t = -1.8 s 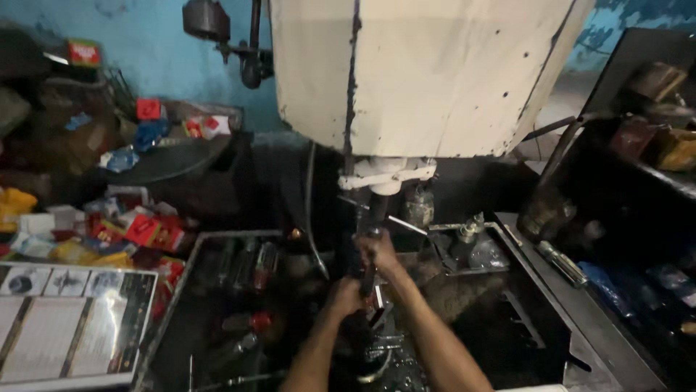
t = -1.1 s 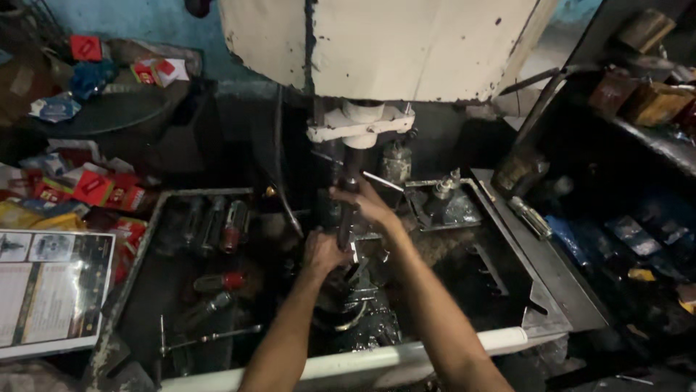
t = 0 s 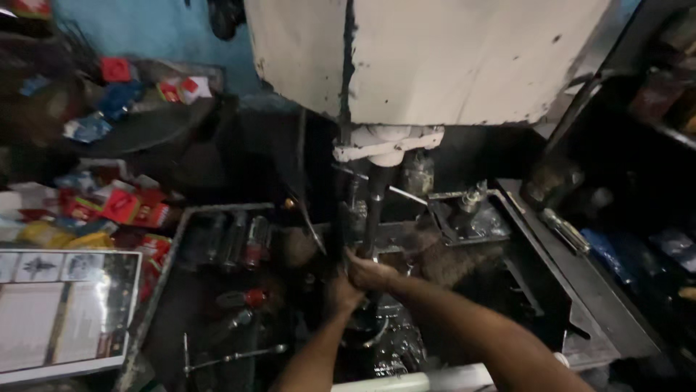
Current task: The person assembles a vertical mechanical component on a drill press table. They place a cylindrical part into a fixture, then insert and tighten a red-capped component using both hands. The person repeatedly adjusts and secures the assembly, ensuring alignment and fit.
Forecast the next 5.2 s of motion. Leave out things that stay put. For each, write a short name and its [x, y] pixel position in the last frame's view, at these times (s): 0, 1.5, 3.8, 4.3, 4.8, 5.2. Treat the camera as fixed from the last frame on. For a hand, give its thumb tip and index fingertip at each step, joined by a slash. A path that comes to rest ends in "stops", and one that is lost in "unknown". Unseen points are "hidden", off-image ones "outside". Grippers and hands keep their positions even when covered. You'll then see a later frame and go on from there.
left hand: [369, 273]/[351, 252] [379, 284]/[349, 254] unknown
right hand: [362, 281]/[348, 268] [367, 299]/[349, 281] [385, 275]/[383, 265] [392, 278]/[387, 270] [401, 302]/[392, 292] [418, 317]/[412, 307]

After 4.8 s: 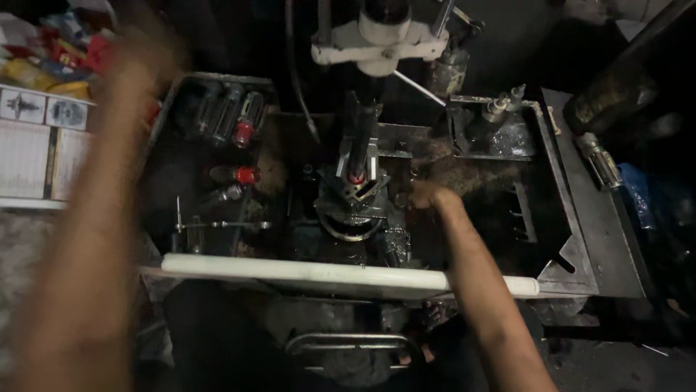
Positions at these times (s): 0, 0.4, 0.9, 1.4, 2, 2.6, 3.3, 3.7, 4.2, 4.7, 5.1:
left hand: [219, 79]/[206, 68] [322, 191]/[316, 191] [333, 195]/[326, 188] [336, 197]/[328, 188] unknown
right hand: [397, 204]/[391, 194] [413, 223]/[410, 212] [351, 252]/[339, 250] [333, 233]/[318, 234] [334, 225]/[317, 230] [331, 221]/[313, 231] [323, 224]/[305, 240] [336, 213]/[314, 218] [337, 196]/[316, 198] [334, 202]/[313, 203] [339, 196]/[320, 196]

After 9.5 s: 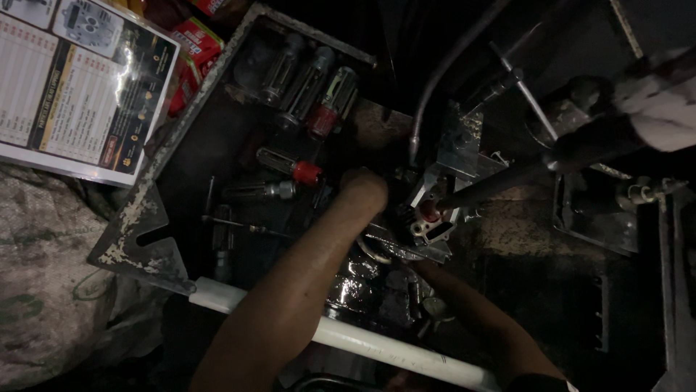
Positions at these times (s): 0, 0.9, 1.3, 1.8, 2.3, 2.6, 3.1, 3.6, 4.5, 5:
small silver piston: hidden hidden [369, 278] [453, 208] [506, 188] [524, 180] [535, 179] [591, 206] stops

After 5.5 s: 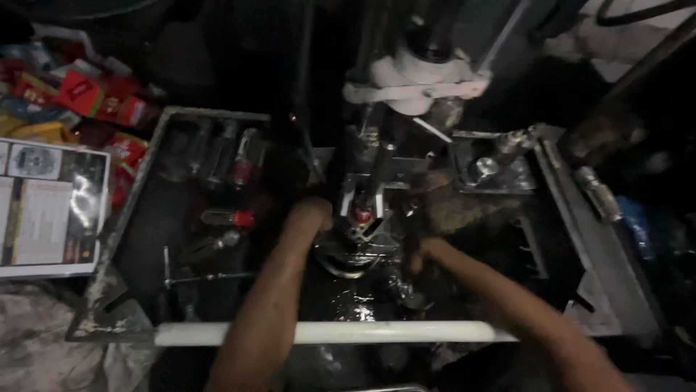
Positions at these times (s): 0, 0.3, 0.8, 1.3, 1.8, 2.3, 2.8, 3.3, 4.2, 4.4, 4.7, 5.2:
left hand: [332, 208]/[332, 206] [339, 222]/[338, 219] [345, 225]/[343, 219] [337, 224]/[334, 216] [329, 215]/[326, 209] [331, 200]/[326, 196] [333, 228]/[328, 221] [344, 224]/[339, 220] [344, 156]/[360, 171] [345, 160]/[355, 163] [349, 165]/[354, 166] [344, 165]/[350, 166]
right hand: [399, 259]/[400, 265] [375, 264]/[380, 270] [359, 255]/[367, 261] [415, 217]/[426, 226] [393, 151]/[376, 145] [411, 167]/[406, 141] [388, 220]/[379, 210] [382, 212]/[374, 210] [440, 162]/[385, 166] [435, 162]/[390, 164] [420, 166]/[414, 177] [470, 165]/[394, 160]

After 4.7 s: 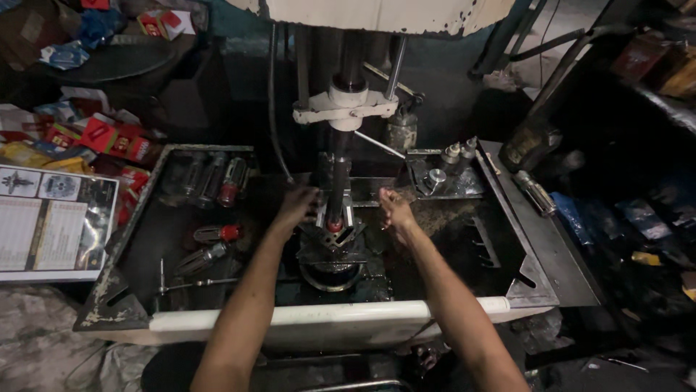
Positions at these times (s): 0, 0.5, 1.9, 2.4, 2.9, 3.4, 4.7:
left hand: [320, 185]/[325, 186] [316, 186]/[322, 188] [298, 173]/[306, 170] [306, 169]/[331, 174] [315, 170]/[339, 182] [331, 195]/[332, 193] [244, 166]/[299, 155]
right hand: [376, 180]/[374, 189] [412, 173]/[356, 177] [362, 193]/[360, 197] [371, 159]/[342, 171] [369, 173]/[333, 182] [377, 173]/[339, 195] [448, 171]/[395, 153]

